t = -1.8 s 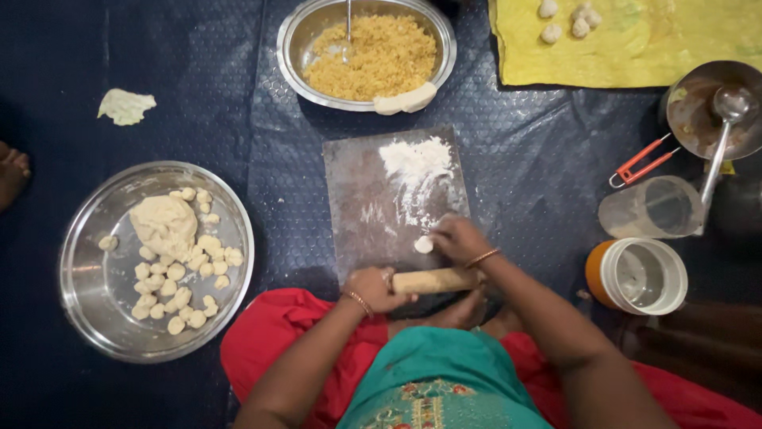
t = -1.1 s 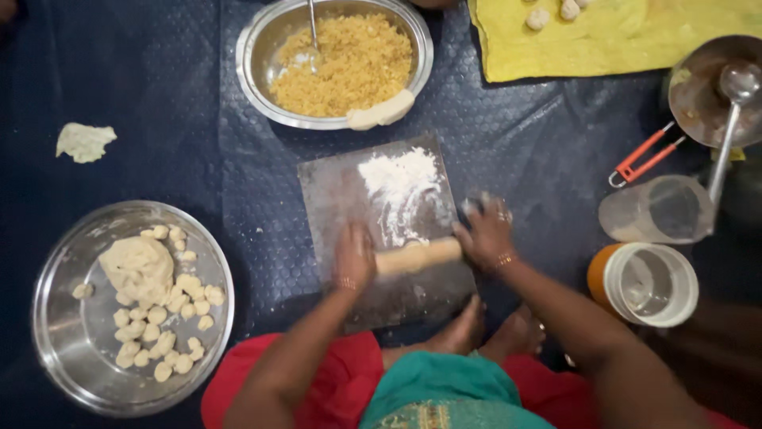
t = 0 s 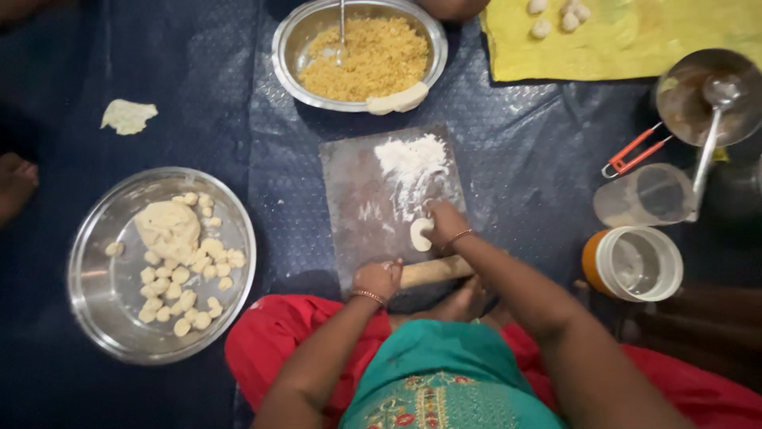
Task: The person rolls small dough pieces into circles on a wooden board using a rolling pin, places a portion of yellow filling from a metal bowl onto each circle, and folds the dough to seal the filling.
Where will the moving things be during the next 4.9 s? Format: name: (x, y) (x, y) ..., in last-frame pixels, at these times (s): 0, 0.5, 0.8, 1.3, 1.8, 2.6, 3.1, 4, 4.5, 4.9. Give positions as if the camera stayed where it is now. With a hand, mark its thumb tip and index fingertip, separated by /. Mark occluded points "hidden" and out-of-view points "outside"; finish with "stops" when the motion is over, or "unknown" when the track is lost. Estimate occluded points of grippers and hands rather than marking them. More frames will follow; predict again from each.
wooden rolling pin: (433, 272) (436, 273) (440, 258) (441, 252) (435, 258) (439, 278) (432, 228) (433, 277) (431, 243) (422, 249)
left hand: (399, 262)/(392, 272) (402, 262)/(392, 274) (399, 254)/(397, 257) (395, 225)/(398, 216) (400, 259)/(394, 261) (401, 266)/(393, 278) (385, 200)/(381, 192) (396, 271)/(390, 279) (384, 219)/(378, 215) (379, 238)/(375, 237)
right hand: (425, 228)/(429, 214) (425, 240)/(428, 236) (473, 241)/(485, 247) (477, 222)/(486, 219) (472, 248)/(476, 227) (453, 243)/(462, 235) (470, 198)/(480, 179) (413, 231)/(418, 222) (471, 227)/(480, 220) (461, 240)/(469, 215)

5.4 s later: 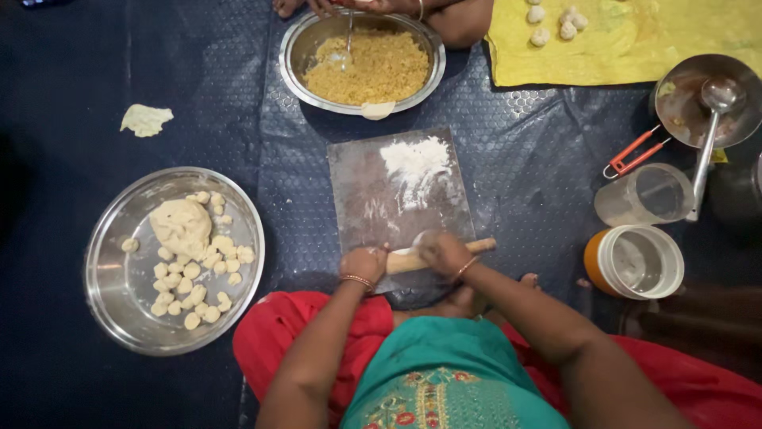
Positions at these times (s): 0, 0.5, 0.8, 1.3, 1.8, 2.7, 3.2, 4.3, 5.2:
wooden rolling pin: (423, 256) (430, 274) (428, 258) (428, 243) (432, 268) (433, 228) (434, 279) (424, 263) (424, 263)
small dough piece: (411, 247) (412, 238) (415, 236) (415, 236) (411, 229) (420, 233) (420, 233) (402, 122) (399, 102)
left hand: (385, 245)/(376, 258) (395, 257)/(386, 268) (383, 244)/(380, 253) (382, 226)/(375, 227) (397, 260)/(390, 272) (387, 201)/(384, 194) (399, 274)/(396, 273) (336, 379)/(339, 365) (450, 324)/(463, 304)
right hand: (419, 253)/(421, 246) (423, 239)/(421, 238) (469, 235)/(480, 234) (465, 220)/(473, 199) (421, 217)/(420, 211) (472, 200)/(482, 191) (442, 232)/(435, 220) (431, 128)/(425, 116) (435, 222)/(438, 218)

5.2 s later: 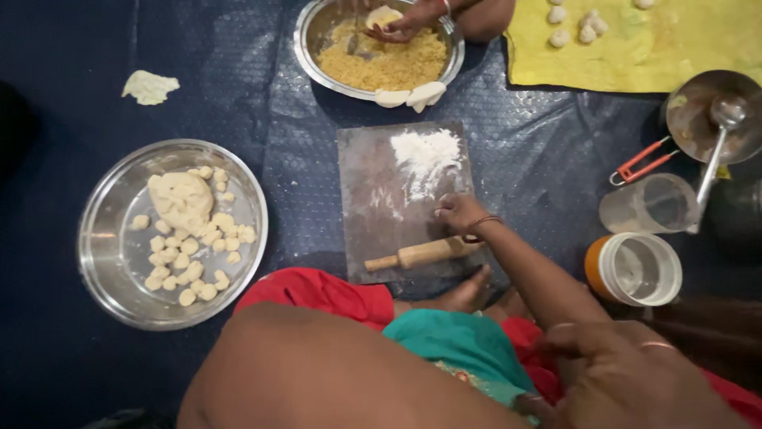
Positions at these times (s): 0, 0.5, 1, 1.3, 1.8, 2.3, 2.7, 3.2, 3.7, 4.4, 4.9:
small dough piece: hidden hidden hidden hidden (229, 233) (291, 207) (381, 225) (380, 234) (395, 232) (395, 236) (386, 236)
left hand: (462, 310)/(473, 291) (472, 308)/(477, 294) (449, 330)/(450, 318) (282, 257)/(290, 254) (239, 238)/(234, 224) (287, 203)/(296, 203) (381, 222)/(388, 212) (387, 234)/(385, 216) (393, 235)/(394, 221) (389, 236)/(392, 234) (371, 239)/(376, 225)
right hand: (437, 214)/(439, 210) (437, 219)/(437, 216) (438, 217)/(437, 212) (441, 214)/(445, 209) (426, 243)/(427, 238) (406, 239)/(407, 227) (387, 237)/(384, 211) (401, 235)/(400, 218) (402, 249)/(402, 224) (405, 250)/(403, 222) (414, 247)/(415, 259)

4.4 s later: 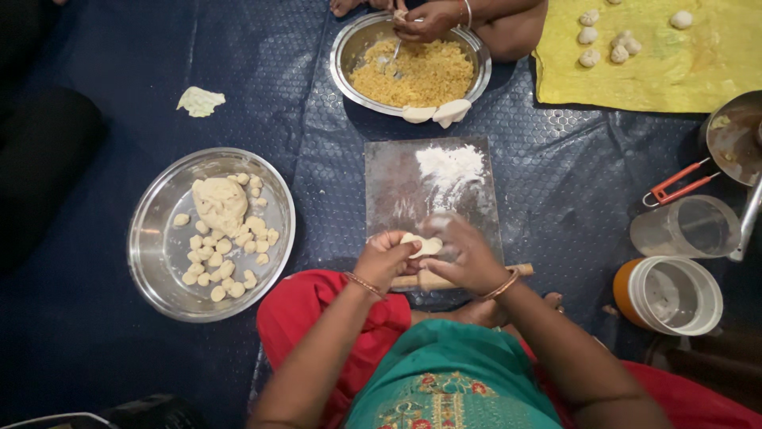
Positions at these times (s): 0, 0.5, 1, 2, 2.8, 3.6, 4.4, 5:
small dough piece: (421, 245) (409, 244) (387, 257) (407, 244) (411, 238) (426, 230) (446, 190) (458, 196)
left hand: (417, 245)/(420, 244) (398, 246)/(404, 233) (398, 250)/(403, 243) (413, 252)/(418, 237) (418, 251)/(423, 228) (405, 242)/(408, 229) (416, 254)/(423, 254) (428, 308)/(430, 289)
right hand: (429, 260)/(430, 233) (440, 258)/(440, 270) (457, 202)/(454, 206) (444, 235)/(439, 231) (416, 247)/(420, 236) (433, 248)/(431, 236) (433, 261)/(437, 219) (478, 206)/(479, 203)

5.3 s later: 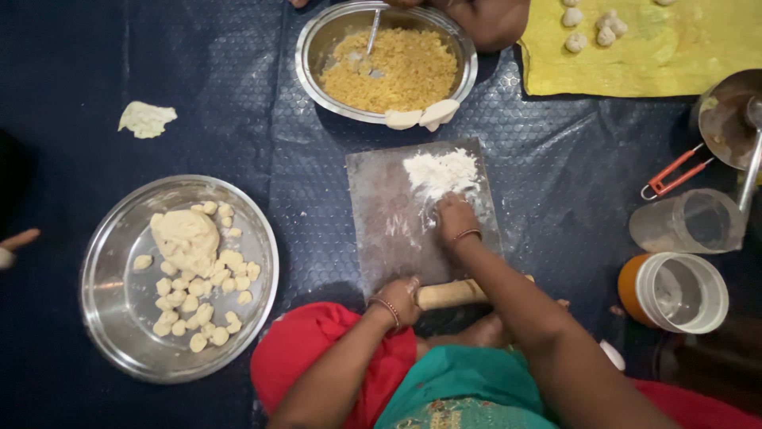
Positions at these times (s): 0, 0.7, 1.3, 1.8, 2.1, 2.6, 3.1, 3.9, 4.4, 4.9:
wooden rolling pin: (455, 293) (448, 303) (451, 271) (451, 230) (454, 228) (454, 254) (449, 289) stops
small dough piece: hidden hidden (449, 242) (449, 242) (449, 242) (449, 242) (431, 249) (436, 203) (411, 228) (451, 251)
left hand: (415, 305)/(415, 291) (418, 317)/(412, 296) (413, 269)/(400, 272) (392, 218)/(387, 213) (392, 215)/(388, 206) (404, 251)/(393, 257) (406, 267)/(395, 275) stops
right hand: (442, 211)/(441, 206) (437, 258)/(438, 256) (473, 238)/(485, 243) (479, 208)/(492, 191) (484, 221)/(494, 200) (447, 224)/(442, 215) (430, 240)/(440, 238) (433, 209)/(439, 194) (414, 230)/(412, 231) (456, 232)/(462, 229)

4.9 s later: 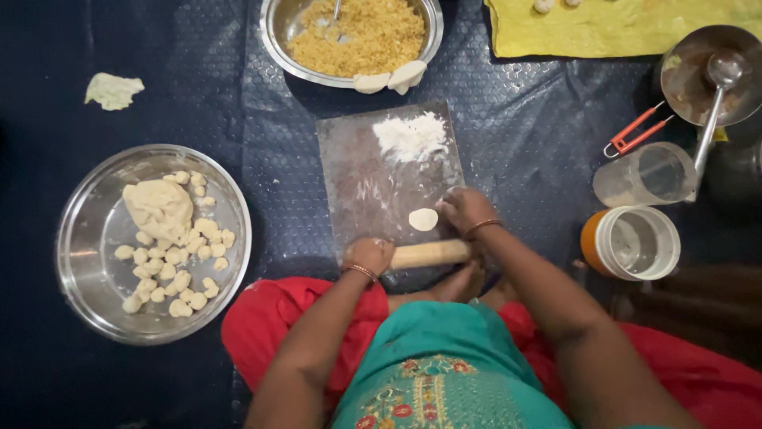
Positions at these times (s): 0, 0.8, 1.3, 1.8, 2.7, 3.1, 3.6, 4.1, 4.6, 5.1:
wooden rolling pin: (430, 254) (435, 220) (430, 239) (429, 256) (427, 234) (429, 258) (429, 236) (429, 240) (430, 258) (428, 238)
left hand: (390, 240)/(382, 249) (390, 191)/(386, 185) (397, 236)/(389, 241) (393, 242)/(385, 253) (388, 235)/(384, 238) (390, 250)/(382, 261) (381, 218)/(372, 206) (389, 241)/(385, 243) (391, 248)/(382, 261) (380, 226)/(374, 224)
right hand: (439, 205)/(445, 202) (474, 200)/(485, 183) (441, 223)/(443, 202) (434, 218)/(449, 220) (464, 219)/(465, 196) (412, 210)/(416, 206) (467, 210)/(478, 197) (467, 226)/(473, 203) (409, 205)/(410, 200) (472, 211)/(481, 203)

